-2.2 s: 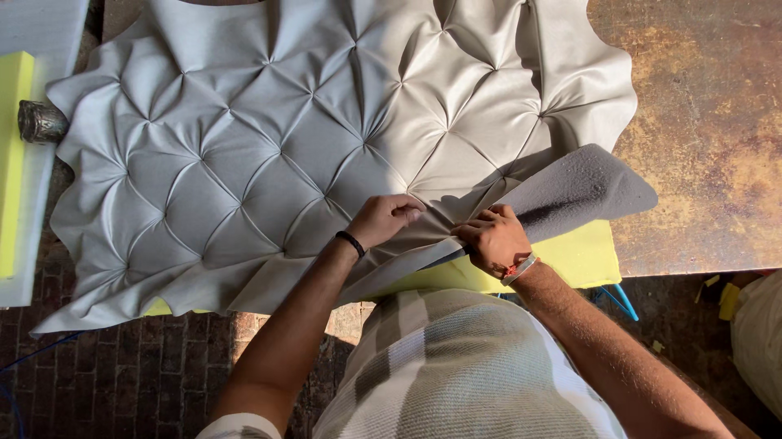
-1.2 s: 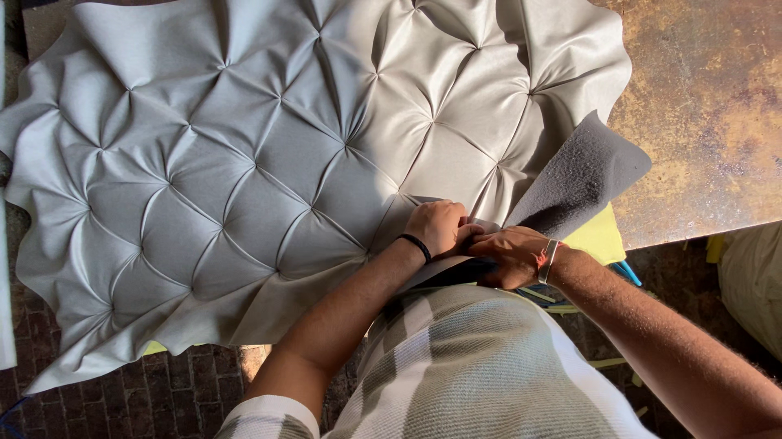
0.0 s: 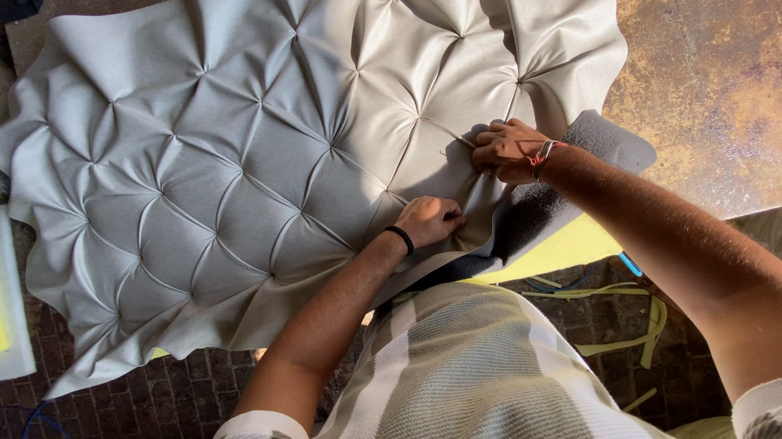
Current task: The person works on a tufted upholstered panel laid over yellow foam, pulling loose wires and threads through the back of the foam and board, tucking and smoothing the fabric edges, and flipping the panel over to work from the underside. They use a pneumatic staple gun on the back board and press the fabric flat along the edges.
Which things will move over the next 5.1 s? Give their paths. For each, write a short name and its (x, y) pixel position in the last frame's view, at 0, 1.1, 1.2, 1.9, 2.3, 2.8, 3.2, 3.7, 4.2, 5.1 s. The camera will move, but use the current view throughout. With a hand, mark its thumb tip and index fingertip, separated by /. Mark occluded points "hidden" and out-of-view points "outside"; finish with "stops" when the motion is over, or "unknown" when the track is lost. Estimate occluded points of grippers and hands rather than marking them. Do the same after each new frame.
grey tufted upholstery panel on foam board: (320, 183) (319, 180) (321, 178) (313, 173) (312, 173) (298, 175) (203, 62) outside outside outside
blue pneumatic staple gun: hidden hidden hidden hidden hidden hidden (537, 175) (537, 175) (537, 175) (521, 133)
left hand: (465, 223)/(456, 220) (442, 248)/(439, 234) (442, 233)/(440, 228) (417, 237)/(411, 219) (424, 284)/(414, 241) (400, 251)/(410, 223) (384, 91)/(375, 77) (432, 37)/(442, 40) (483, 72)/(479, 89) unknown
right hand: (484, 171)/(481, 170) (461, 274)/(441, 226) (463, 247)/(442, 217) (451, 217)/(443, 210) (460, 272)/(447, 221) (463, 244)/(440, 200) (490, 52)/outside outside outside (485, 174)/(517, 125)

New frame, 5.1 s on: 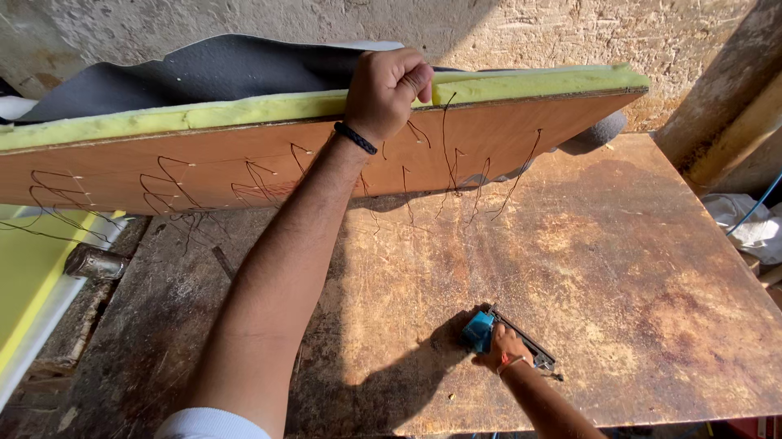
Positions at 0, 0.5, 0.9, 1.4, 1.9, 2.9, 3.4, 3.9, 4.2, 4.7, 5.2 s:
grey tufted upholstery panel on foam board: (318, 137) (291, 98) (298, 89) (290, 94) (294, 110) (338, 304) (347, 304) (344, 309) stops
blue pneumatic staple gun: (502, 338) (469, 270) (437, 181) (430, 149) (436, 212) hidden hidden hidden hidden hidden hidden
left hand: (434, 62)/(420, 91) outside/(417, 32) outside/(424, 23) outside/(427, 29) (419, 25)/(411, 60) (448, 433)/(439, 435) (510, 384)/(503, 377) (463, 334)/(477, 329) (478, 342)/(476, 338) (484, 355)/(492, 353) (492, 359)/(497, 346)
right hand: (470, 364)/(498, 329) (453, 279)/(463, 275) (416, 194)/(428, 188) (416, 172)/(434, 144) (432, 231)/(440, 214) (508, 348)/(473, 317) (527, 387)/(519, 349) (526, 369)/(516, 360) (541, 387)/(522, 372) (535, 353)/(528, 360) (534, 381)/(548, 395)

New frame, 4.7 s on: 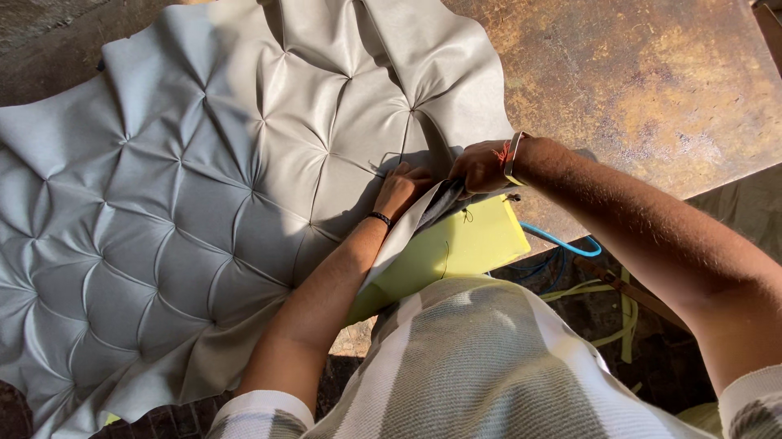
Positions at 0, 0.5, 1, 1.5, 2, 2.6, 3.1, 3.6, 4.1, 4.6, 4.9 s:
grey tufted upholstery panel on foam board: (250, 213) (247, 211) (254, 208) (254, 210) (248, 218) (249, 220) (185, 206) outside outside outside outside
left hand: (429, 191)/(438, 185) (437, 196)/(441, 179) (452, 201)/(466, 190) (447, 197)/(453, 196) (434, 195)/(447, 185) (412, 256)/(410, 243) (423, 241)/(417, 221) (409, 64)/(351, 2) (434, 35)/(430, 51) outside outside
right hand: (478, 184)/(472, 193) (479, 215)/(495, 224) (482, 213)/(468, 209) (478, 221)/(470, 217) (491, 225)/(474, 225) (479, 245)/(455, 208) (490, 204)/(454, 146) outside outside outside outside

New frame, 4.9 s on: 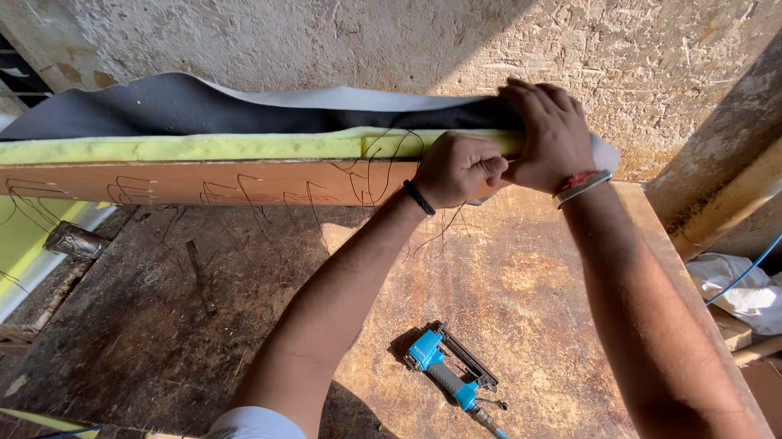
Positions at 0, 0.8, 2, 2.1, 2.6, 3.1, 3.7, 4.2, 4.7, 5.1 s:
grey tufted upholstery panel on foam board: (281, 146) (292, 113) (296, 122) (302, 126) (291, 241) (282, 217) (284, 219) (368, 242) (380, 281) (384, 276)
blue pneumatic staple gun: (447, 366) (468, 249) (480, 206) (479, 237) (529, 250) stops
left hand: (509, 160)/(488, 176) (512, 64)/(493, 96) (505, 82)/(489, 114) (504, 103)/(486, 129) (480, 334)/(471, 342) (442, 363)/(437, 372) (328, 299)/(335, 313) (414, 364)/(416, 368) (285, 380)/(275, 370) outside/(438, 402)
right hand: (503, 162)/(522, 107) (454, 272)/(475, 259) (471, 231)/(486, 212) (474, 262)/(485, 247) (560, 308)/(557, 300) (461, 286)/(479, 265) (457, 276)/(471, 293) (568, 357)/(580, 378) outside (530, 353)/(541, 338)

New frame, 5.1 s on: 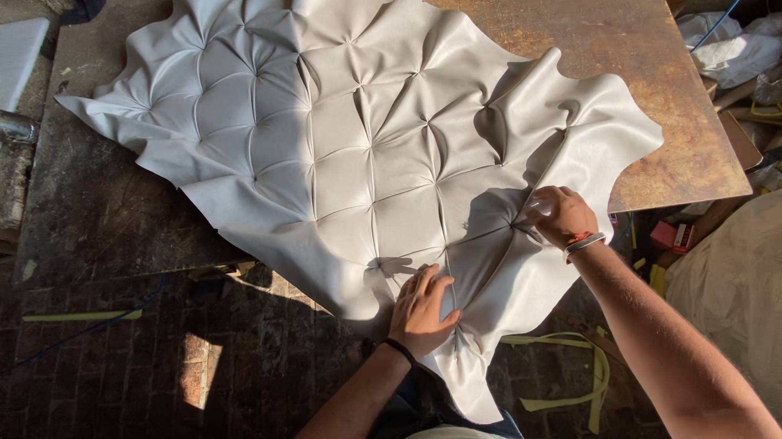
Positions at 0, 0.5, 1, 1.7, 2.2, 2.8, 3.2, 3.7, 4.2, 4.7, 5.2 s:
grey tufted upholstery panel on foam board: (373, 171) (379, 167) (378, 181) (321, 206) (323, 201) (264, 162) (230, 176) (264, 179) (275, 163) (321, 203) (278, 196)
blue pneumatic staple gun: (531, 113) (531, 113) (531, 113) (531, 113) (531, 113) (531, 113) (416, 216) (537, 159) (604, 126) hidden hidden
left hand: (460, 312)/(450, 277) (474, 345)/(462, 281) (408, 397)/(406, 333) (251, 325)/(252, 301) (451, 326)/(414, 274) (307, 340)/(282, 279) (284, 349)/(255, 284) (310, 366)/(289, 298) (313, 358)/(294, 300) outside/(283, 394) (179, 406)/(197, 363)
right hand: (528, 214)/(537, 198) (541, 123)/(580, 102) (544, 208)/(594, 195) (407, 337)/(443, 354) (467, 283)/(461, 283) (396, 136)/(391, 149) (410, 236)/(418, 206) (540, 186)/(538, 160) (407, 84)/(387, 109) (445, 225)/(436, 231) (428, 229)/(417, 234)

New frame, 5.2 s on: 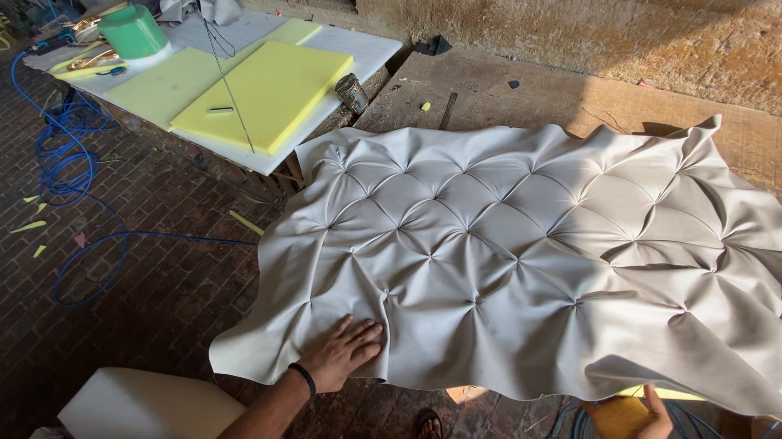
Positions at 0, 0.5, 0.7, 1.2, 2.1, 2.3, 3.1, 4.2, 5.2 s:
grey tufted upholstery panel on foam board: (513, 256) (530, 283) (540, 288) (528, 287) (526, 265) (510, 259) (460, 250) (494, 262) (524, 274)
left hand: (344, 371)/(375, 346) (337, 355)/(369, 345) (332, 318)/(362, 298) (309, 301)/(332, 307) (387, 241)/(358, 220) (387, 261)/(371, 251) (341, 263)/(325, 241) (402, 260)/(399, 251) (487, 217)/(490, 222)
right hand: (644, 373)/(616, 368) (634, 423)/(618, 417) (598, 426)/(568, 422) (591, 430)/outside (526, 282)/(528, 282) (518, 290)/(525, 292) (460, 320)/(477, 318) (432, 307)/(422, 312) (417, 322)/(412, 330)

